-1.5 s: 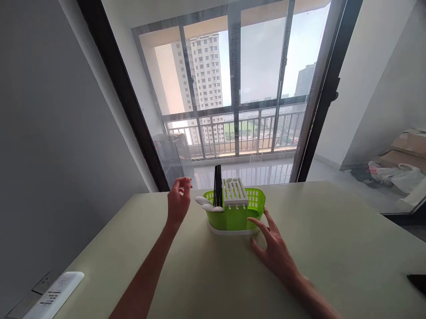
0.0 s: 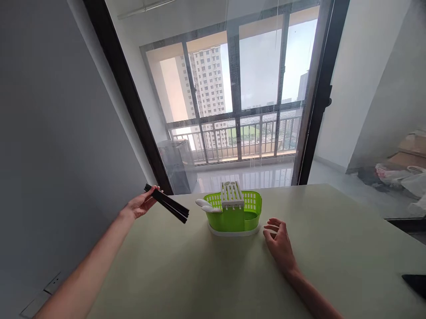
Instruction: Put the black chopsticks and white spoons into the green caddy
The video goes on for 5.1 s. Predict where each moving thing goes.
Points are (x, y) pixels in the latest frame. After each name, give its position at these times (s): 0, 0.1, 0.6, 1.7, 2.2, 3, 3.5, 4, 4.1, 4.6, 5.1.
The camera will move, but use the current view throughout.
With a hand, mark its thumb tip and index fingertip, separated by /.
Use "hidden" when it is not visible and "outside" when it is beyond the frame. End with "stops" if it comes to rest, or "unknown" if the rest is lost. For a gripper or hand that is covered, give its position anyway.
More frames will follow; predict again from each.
bunch of black chopsticks: (167, 204) (162, 231) (142, 271) (142, 274) (147, 274) stops
bunch of white spoons: (207, 206) (207, 206) (207, 206) (207, 206) (211, 205) (217, 203) (216, 203) (212, 199) (211, 199) (193, 190) (170, 242)
left hand: (159, 190)/(158, 193) (161, 201)/(160, 204) (164, 238)/(158, 238) (177, 221)/(167, 219) (220, 207)/(217, 206) (223, 205)/(219, 204) (221, 206)/(218, 204) (213, 190)/(208, 195) (211, 185)/(205, 193) (185, 168)/(183, 180) (182, 217)/(171, 227)

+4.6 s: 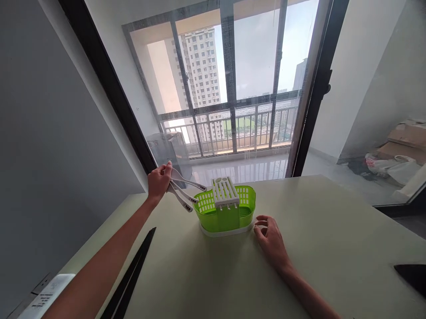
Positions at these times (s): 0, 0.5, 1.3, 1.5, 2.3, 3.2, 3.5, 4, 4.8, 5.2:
green plastic caddy: (226, 210) (226, 210) (226, 210) (226, 210) (226, 210) (190, 201) (175, 204) (168, 205) stops
bunch of white spoons: (181, 188) (158, 246) (156, 278) (157, 276) (156, 269) stops
left hand: (172, 164)/(171, 177) (171, 217)/(159, 228) (172, 243)/(160, 253) (174, 243)/(164, 249) (206, 191)/(205, 181) (189, 191)/(190, 179) (169, 194)/(170, 183) (219, 217)/(219, 203) (251, 241)/(263, 250) (249, 240)/(263, 249)
right hand: (256, 225)/(256, 221) (257, 228)/(258, 223) (257, 229)/(257, 225) (257, 229)/(257, 225) (256, 229)/(256, 224) (257, 228)/(256, 224) (256, 229)/(257, 224) (247, 238)/(245, 237) (233, 267)/(230, 263) (233, 266)/(231, 263)

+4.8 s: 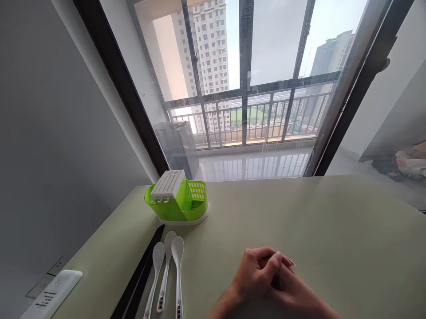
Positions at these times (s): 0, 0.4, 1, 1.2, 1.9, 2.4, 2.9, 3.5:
left hand: (283, 255)/(297, 265) (280, 253)/(296, 264) (277, 249)/(293, 262) stops
right hand: (257, 281)/(252, 274) (256, 280)/(252, 273) (257, 274)/(254, 282) (256, 274)/(256, 287) (259, 274)/(257, 287) (258, 274)/(258, 287) (258, 275)/(258, 289) (258, 276)/(255, 287)

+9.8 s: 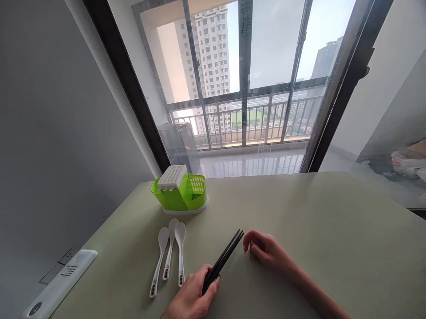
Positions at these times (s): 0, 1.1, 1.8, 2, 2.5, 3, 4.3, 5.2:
green plastic caddy: (180, 192) (180, 192) (180, 192) (180, 192) (180, 192) (180, 192) (180, 192) (191, 190)
bunch of black chopsticks: (216, 269) (241, 268) (237, 276) stops
bunch of white spoons: (169, 253) (169, 253) (172, 240) (170, 245) (169, 247) (188, 244) (270, 283) (265, 287)
left hand: (220, 278)/(218, 285) (226, 294)/(231, 278) (185, 251)/(179, 236) (171, 251)/(165, 236) (169, 250)/(162, 247) (187, 249)/(188, 243) (258, 294)/(258, 264) (197, 192)/(190, 178)
right hand: (253, 251)/(248, 252) (265, 229)/(263, 235) (265, 229)/(263, 234) (265, 230)/(263, 234) (266, 230)/(263, 235) (265, 230)/(262, 235) (281, 215)/(278, 220) (280, 219)/(277, 222)

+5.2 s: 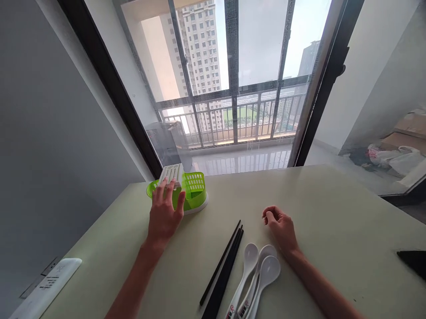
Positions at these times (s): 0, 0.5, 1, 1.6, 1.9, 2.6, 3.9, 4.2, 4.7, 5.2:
green plastic caddy: (178, 191) (235, 189) (249, 189) stops
pair of black chopsticks: hidden hidden hidden hidden hidden (221, 262) (210, 252) (201, 227) (202, 225) (213, 224)
left hand: (184, 193)/(177, 179) (250, 200)/(247, 182) (261, 201)/(262, 184) (222, 228)/(223, 228) (227, 242)/(226, 242) (229, 246)/(226, 245) (220, 241)/(222, 237) (213, 225)/(213, 224) (212, 225)/(214, 224) (213, 225)/(217, 223)
right hand: (266, 214)/(264, 217) (264, 214)/(262, 218) (257, 220)/(257, 226) (273, 215)/(280, 222) (294, 211)/(303, 217) (291, 208)/(302, 214) stops

